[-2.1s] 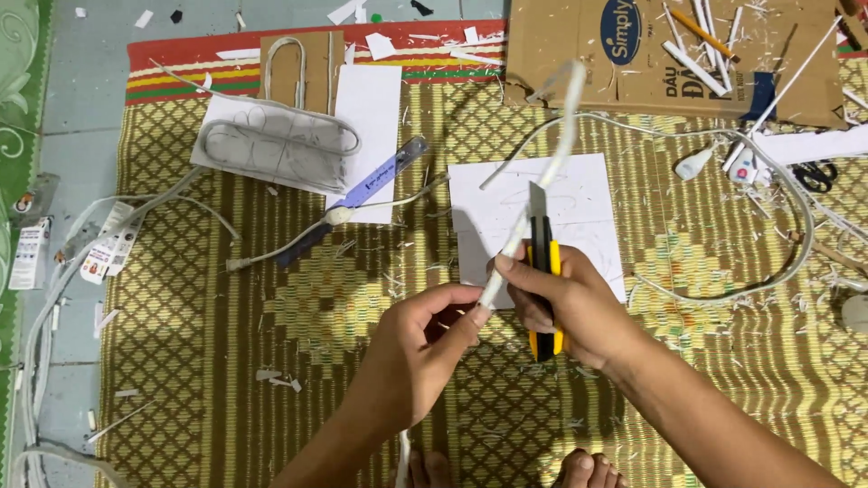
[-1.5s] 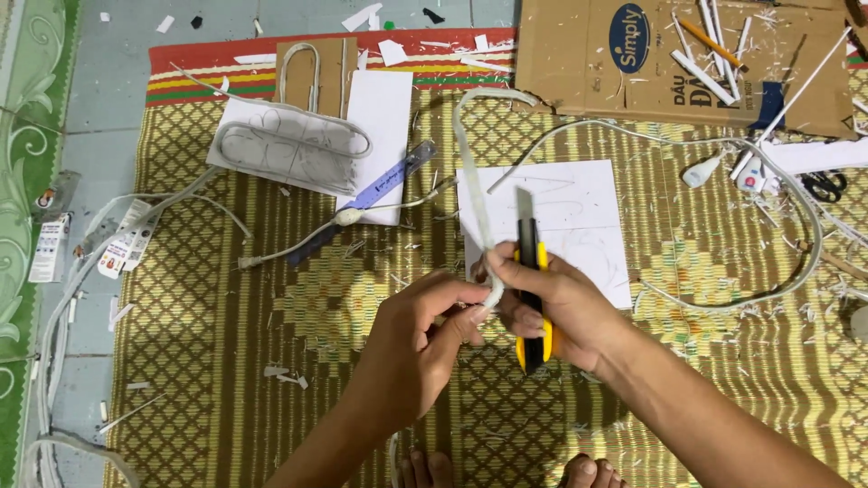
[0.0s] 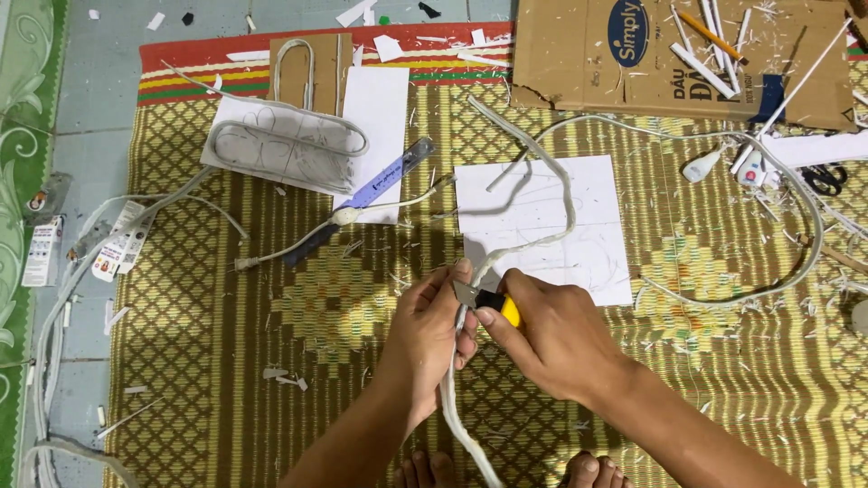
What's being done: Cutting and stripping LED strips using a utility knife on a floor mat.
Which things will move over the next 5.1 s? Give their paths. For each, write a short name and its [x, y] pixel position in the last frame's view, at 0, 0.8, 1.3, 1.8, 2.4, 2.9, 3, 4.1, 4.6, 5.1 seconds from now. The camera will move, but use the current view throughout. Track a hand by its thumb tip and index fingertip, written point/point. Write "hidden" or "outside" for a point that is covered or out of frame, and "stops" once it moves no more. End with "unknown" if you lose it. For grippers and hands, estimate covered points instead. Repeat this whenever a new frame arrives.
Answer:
yellow and black utility knife: [511, 312] [535, 325] [577, 299] [405, 112] [380, 15] outside outside [698, 397] [625, 327] [613, 290]
long white LED strip: [467, 296] [482, 323] [428, 304] [421, 273] stops
white card with looped LED strip: [285, 144] [285, 144] [285, 144] [285, 144] [294, 123] [258, 116] [232, 98] [465, 269] [500, 302] [540, 339]
cardboard piece with looped LED strip: [311, 75] [311, 75] [311, 75] [311, 75] [337, 62] [281, 23] [268, 15] [562, 214] [453, 260] [513, 280]
left hand: [462, 266]/[483, 288] [469, 301]/[483, 332] [414, 309]/[416, 327] [278, 168]/[235, 160] [283, 134]/[209, 106] [248, 131]/[227, 128] [228, 117]/[193, 101] [458, 234]/[445, 228] unknown
right hand: [485, 309]/[508, 312] [520, 326]/[529, 324] [560, 297]/[565, 308] [383, 126]/[393, 132] [368, 12]/[355, 4] outside outside [614, 359]/[641, 371] [546, 354]/[555, 328] [561, 301]/[571, 281]

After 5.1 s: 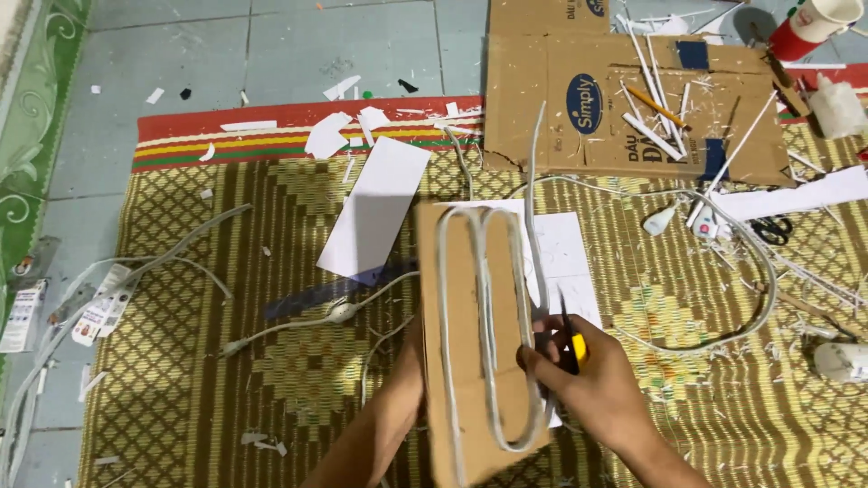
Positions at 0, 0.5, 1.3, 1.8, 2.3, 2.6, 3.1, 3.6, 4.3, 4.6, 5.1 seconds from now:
yellow and black utility knife: [574, 347] [591, 342] [786, 452] [773, 436] [760, 420] [752, 411] [526, 294] [540, 240] [546, 331] [547, 352] [539, 365]
long white LED strip: [387, 338] [387, 338] [387, 338] [387, 338] [387, 338] [423, 329] [455, 346] [449, 306] [473, 360] [475, 355] [466, 363]
white card with looped LED strip: [508, 400] [555, 444] [631, 480] hidden hidden hidden hidden hidden hidden hidden hidden
cardboard piece with looped LED strip: [481, 339] [493, 346] [700, 394] hidden hidden hidden hidden hidden hidden hidden hidden
white cable with inline switch: [340, 312] [340, 312] [340, 312] [340, 312] [340, 312] [340, 312] [340, 312] [340, 312] [340, 312] [350, 307] [381, 211]
right hand: [526, 360]/[535, 339] [547, 349]/[556, 331] [749, 434]/[725, 431] unknown

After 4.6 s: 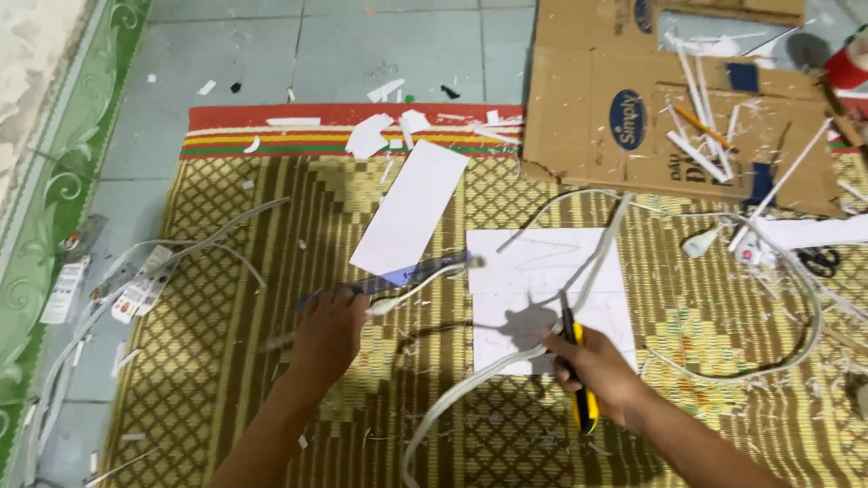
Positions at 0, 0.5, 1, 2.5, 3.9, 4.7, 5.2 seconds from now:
yellow and black utility knife: [576, 366] [567, 378] [561, 369] [570, 323] [559, 298] [521, 342] [526, 342]
long white LED strip: [502, 363] [495, 375] [490, 378] [497, 334] [503, 333] [498, 341] [506, 343]
white cable with inline switch: [380, 306] [427, 213] [349, 241] stops
left hand: [357, 314]/[362, 302] [399, 241]/[416, 244] [376, 275]/[364, 255] [496, 348]/[507, 323] [476, 323]/[494, 328] [473, 328]/[485, 320] [475, 332]/[485, 329]
right hand: [545, 335]/[545, 349] [534, 351]/[528, 358] [526, 347]/[525, 354] [538, 298]/[540, 308] [519, 276]/[528, 300] [504, 345]/[524, 339] [510, 340]/[528, 333]

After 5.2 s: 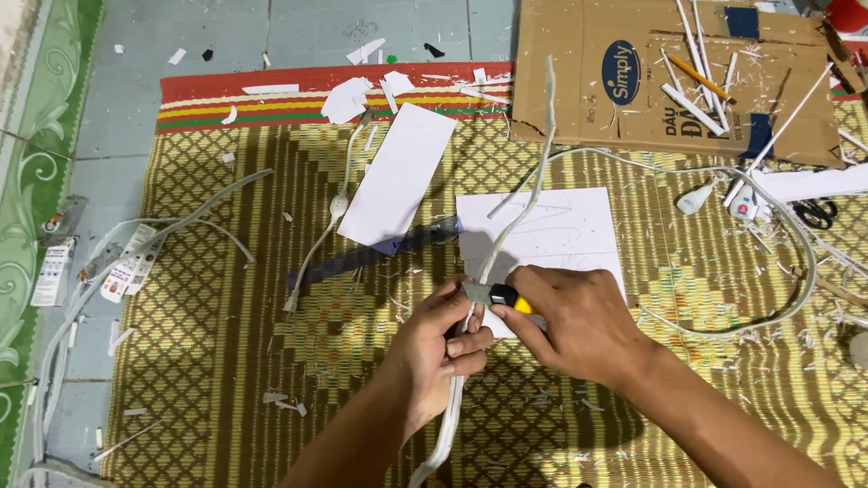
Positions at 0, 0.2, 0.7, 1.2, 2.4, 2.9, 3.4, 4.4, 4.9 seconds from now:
yellow and black utility knife: [521, 304] [565, 261] [515, 308] [510, 307] [508, 311] [631, 236] [547, 285] [523, 311] [517, 311]
long white LED strip: [476, 296] [472, 300] [452, 294] [470, 297] [466, 300] [420, 308] [472, 298] [478, 303] [470, 302]
left hand: [469, 296]/[479, 292] [450, 303]/[460, 297] [442, 279]/[456, 314] [463, 285]/[475, 298] [454, 286]/[475, 307] [408, 305]/[434, 338] [457, 300]/[485, 321] [461, 296]/[470, 328] [454, 296]/[481, 300]
right hand: [505, 303]/[523, 295] [571, 253]/[572, 239] [498, 309]/[508, 307] [492, 308]/[504, 305] [491, 314]/[505, 312] [604, 236]/[609, 232] [525, 285]/[521, 296] [508, 304]/[525, 301] [501, 309]/[517, 307]

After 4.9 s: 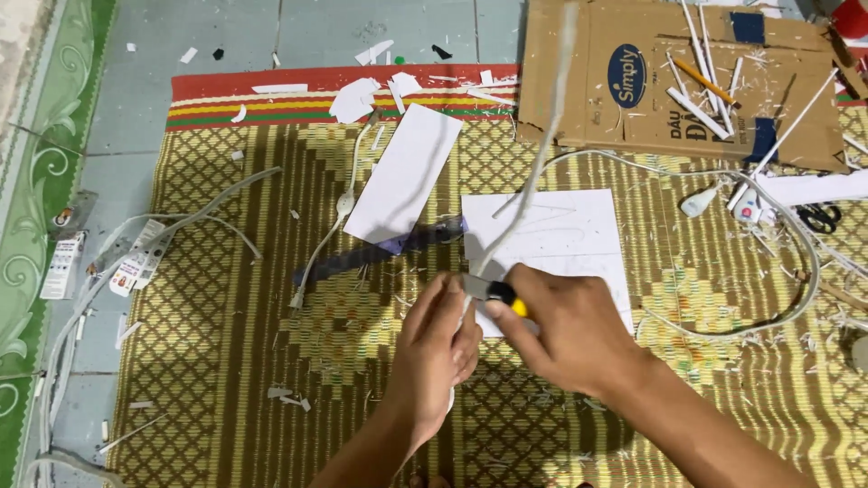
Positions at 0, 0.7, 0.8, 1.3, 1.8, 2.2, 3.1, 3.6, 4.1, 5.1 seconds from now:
yellow and black utility knife: [517, 305] [513, 310] [516, 309] [565, 280] [526, 289] [513, 301] [503, 300] [522, 286] [518, 286] [512, 291]
long white LED strip: [469, 296] [475, 288] [477, 286] [464, 281] [485, 285] [477, 299] [471, 296] [481, 294] [471, 292] [482, 292]
left hand: [453, 290]/[480, 294] [463, 292]/[487, 291] [458, 294]/[485, 304] [447, 290]/[478, 295] [484, 310]/[496, 316] [470, 320]/[483, 321] [458, 304]/[469, 327] [467, 302]/[480, 329] [457, 300]/[467, 328] [471, 314]/[479, 309]
right hand: [501, 303]/[517, 301] [494, 307]/[516, 302] [499, 305]/[519, 302] [548, 271]/[534, 278] [493, 278]/[511, 312] [487, 287]/[503, 317] [477, 297]/[475, 302] [492, 282]/[485, 271] [486, 284]/[489, 282] [485, 282]/[474, 264]

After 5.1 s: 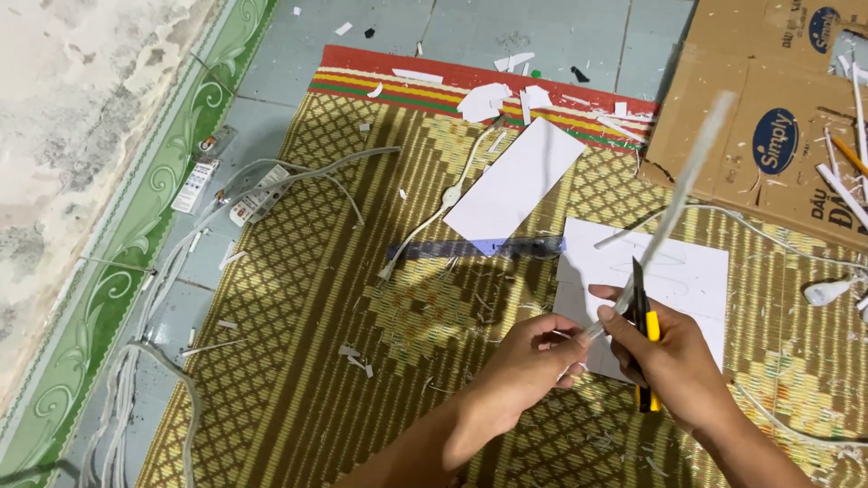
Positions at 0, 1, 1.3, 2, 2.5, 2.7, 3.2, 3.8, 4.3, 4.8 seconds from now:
yellow and black utility knife: [644, 336] [650, 312] [617, 324] [625, 328] [617, 347] [621, 347] [707, 306] [703, 350] stops
long white LED strip: [597, 327] [547, 282] [557, 289] [569, 305] [563, 321] [564, 325] [536, 306] [544, 310] [571, 323] [566, 326]
left hand: [583, 345]/[585, 341] [542, 285]/[557, 291] [546, 284]/[553, 303] [559, 293]/[573, 318] [565, 294]/[581, 320] [566, 293]/[577, 323] [531, 293]/[541, 318] [535, 318]/[521, 345] [534, 340]/[525, 352] [535, 339]/[527, 347]
right hand: [606, 317]/[591, 296] [631, 313]/[602, 318] [592, 329]/[593, 323] [596, 327]/[612, 338] [586, 345]/[606, 353] [586, 345]/[605, 352] [675, 312]/[682, 315] [679, 273]/[665, 242] [764, 246]/[759, 225] [720, 294]/[719, 261]

